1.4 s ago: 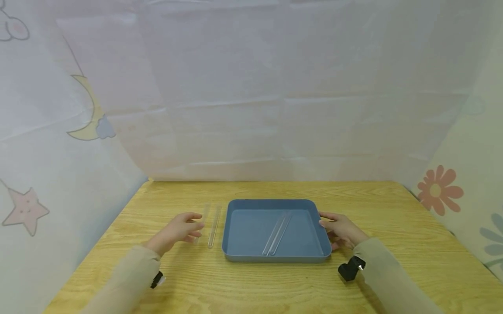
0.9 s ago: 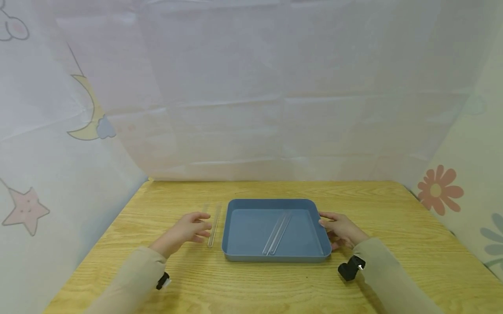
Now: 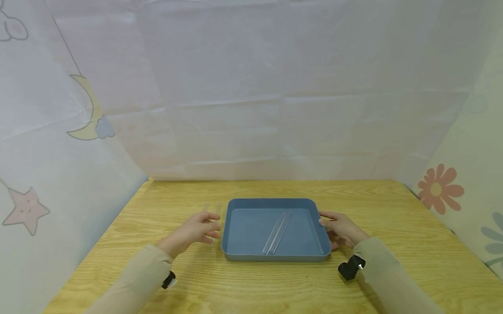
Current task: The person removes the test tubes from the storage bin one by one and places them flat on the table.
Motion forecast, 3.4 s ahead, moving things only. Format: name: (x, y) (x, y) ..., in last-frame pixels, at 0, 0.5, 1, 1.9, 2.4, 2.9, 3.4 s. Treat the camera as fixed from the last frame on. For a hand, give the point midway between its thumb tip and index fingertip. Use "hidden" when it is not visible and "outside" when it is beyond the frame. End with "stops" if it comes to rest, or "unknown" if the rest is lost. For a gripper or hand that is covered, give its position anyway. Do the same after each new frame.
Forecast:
left hand: (224, 224) (231, 224) (237, 226) (248, 224) (254, 226) (257, 224) (262, 218)

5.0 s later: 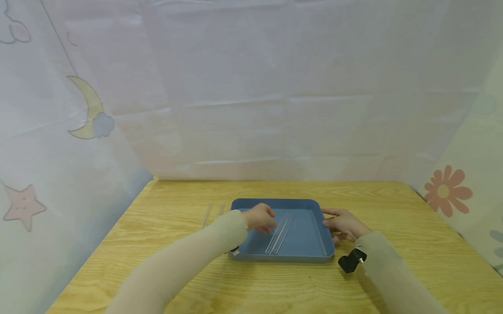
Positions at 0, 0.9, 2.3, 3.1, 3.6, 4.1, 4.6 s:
clear glass test tube: (277, 232) (277, 233) (271, 224) (271, 223) (268, 223) (262, 224) (258, 225)
left hand: (282, 224) (283, 232) (282, 219) (280, 212) (277, 212) (272, 213) (267, 214)

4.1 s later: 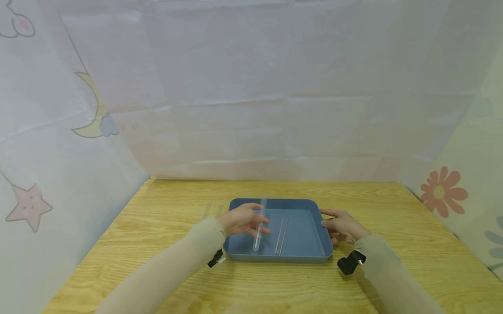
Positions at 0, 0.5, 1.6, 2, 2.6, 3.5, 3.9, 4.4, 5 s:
clear glass test tube: (260, 224) (256, 225) (241, 225) (238, 226) (225, 224) (211, 221) (205, 221) (201, 221) (197, 220)
left hand: (270, 213) (265, 214) (250, 214) (246, 214) (233, 212) (218, 210) (212, 210) (209, 211) (204, 210)

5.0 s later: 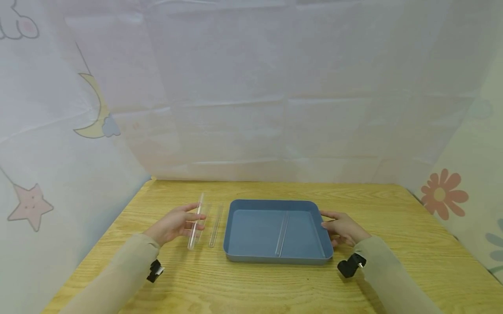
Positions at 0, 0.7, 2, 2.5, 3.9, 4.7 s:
left hand: (204, 210) (200, 210) (199, 213) (198, 213) (198, 219) (193, 218)

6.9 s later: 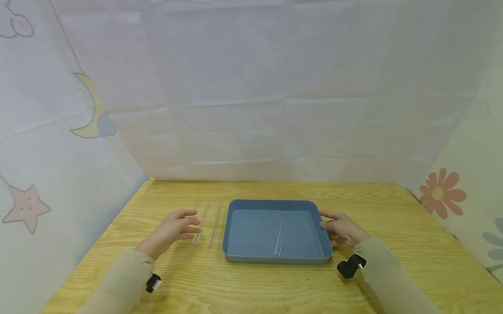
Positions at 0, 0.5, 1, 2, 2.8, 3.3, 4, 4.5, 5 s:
left hand: (200, 216) (208, 220) (214, 221) (226, 224) (234, 227) (237, 226) (244, 224) (249, 226) (253, 227)

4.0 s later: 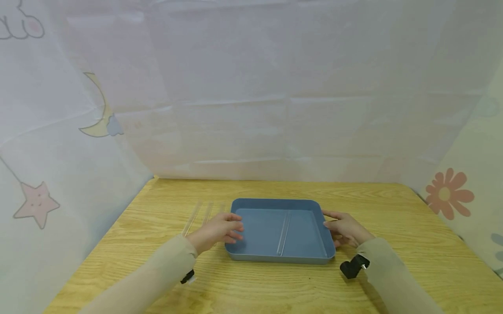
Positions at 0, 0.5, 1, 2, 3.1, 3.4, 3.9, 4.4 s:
left hand: (246, 223) (251, 225) (254, 226) (262, 229) (276, 230) (280, 232) (286, 232) (290, 229)

